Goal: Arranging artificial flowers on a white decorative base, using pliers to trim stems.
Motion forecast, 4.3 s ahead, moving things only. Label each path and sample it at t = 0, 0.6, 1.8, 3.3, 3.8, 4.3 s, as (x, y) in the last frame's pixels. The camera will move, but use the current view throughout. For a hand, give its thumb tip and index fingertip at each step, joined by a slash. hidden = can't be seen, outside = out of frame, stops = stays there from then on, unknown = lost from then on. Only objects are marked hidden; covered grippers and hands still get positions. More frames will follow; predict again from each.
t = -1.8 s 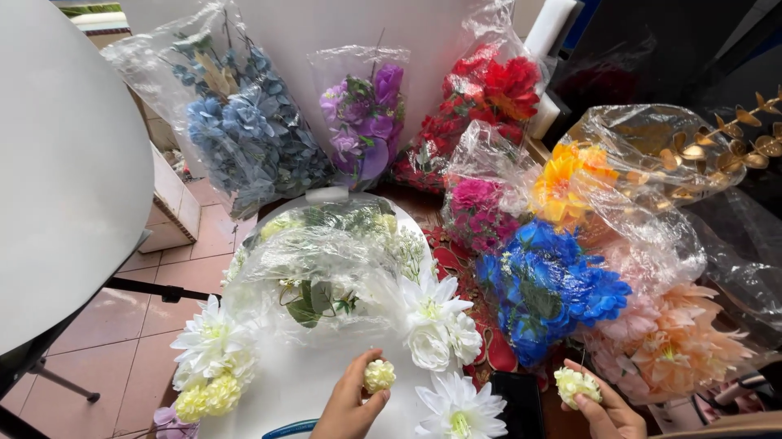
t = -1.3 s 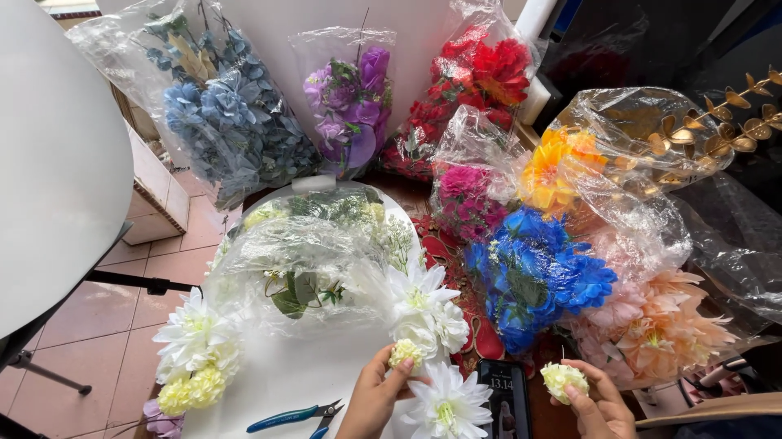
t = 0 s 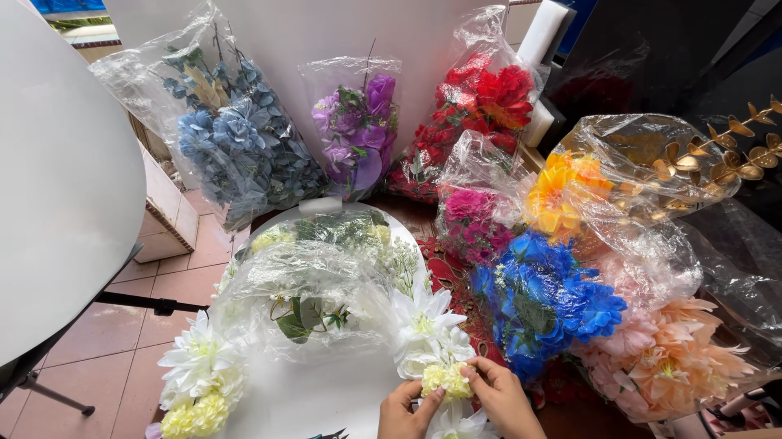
large white dahlia flower: (456, 427) (456, 427) (456, 427) (459, 435) (446, 438) outside
left hand: (441, 392)/(439, 385) (440, 398)/(442, 385) (432, 389)/(412, 390) outside/(452, 430) (434, 436)/(438, 427) outside
right hand: (460, 368)/(458, 375) (455, 376)/(456, 382) (471, 405)/(469, 378) unknown

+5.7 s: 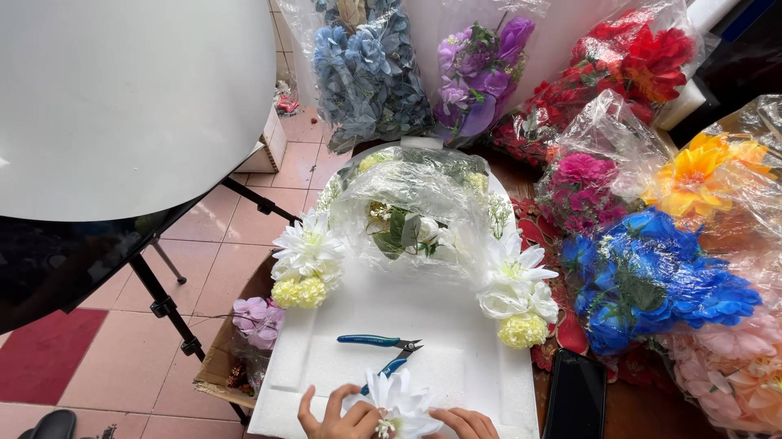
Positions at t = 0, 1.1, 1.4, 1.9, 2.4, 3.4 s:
clear plastic bag of white flowers and leaves: (408, 217) (408, 217) (408, 217) (408, 217) (408, 217) (419, 194)
left hand: (389, 413)/(382, 418) (383, 435)/(385, 420) (396, 432)/(392, 415) (388, 418)/(369, 398) (376, 377)/(371, 352) (325, 359)/(328, 336)
right hand: (428, 433)/(433, 412) outside/(487, 413) outside/(480, 421) outside/(436, 424) (455, 371)/(458, 330) (434, 183)/(422, 169)

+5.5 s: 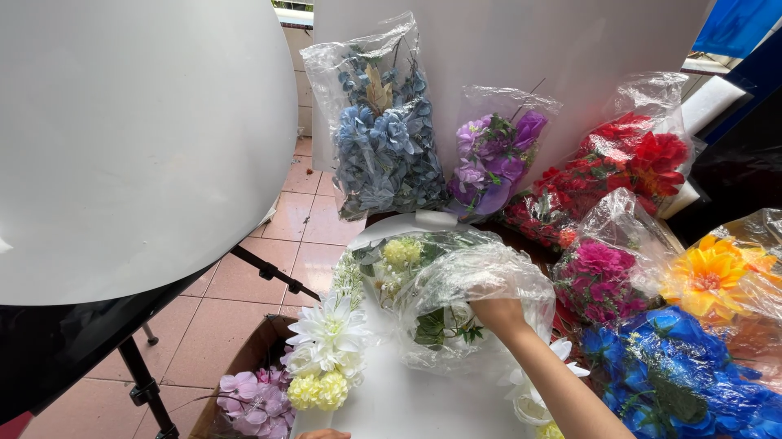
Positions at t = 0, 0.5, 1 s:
right hand: (477, 297)/(474, 290) (466, 309)/(453, 308) (521, 339)/(532, 319)

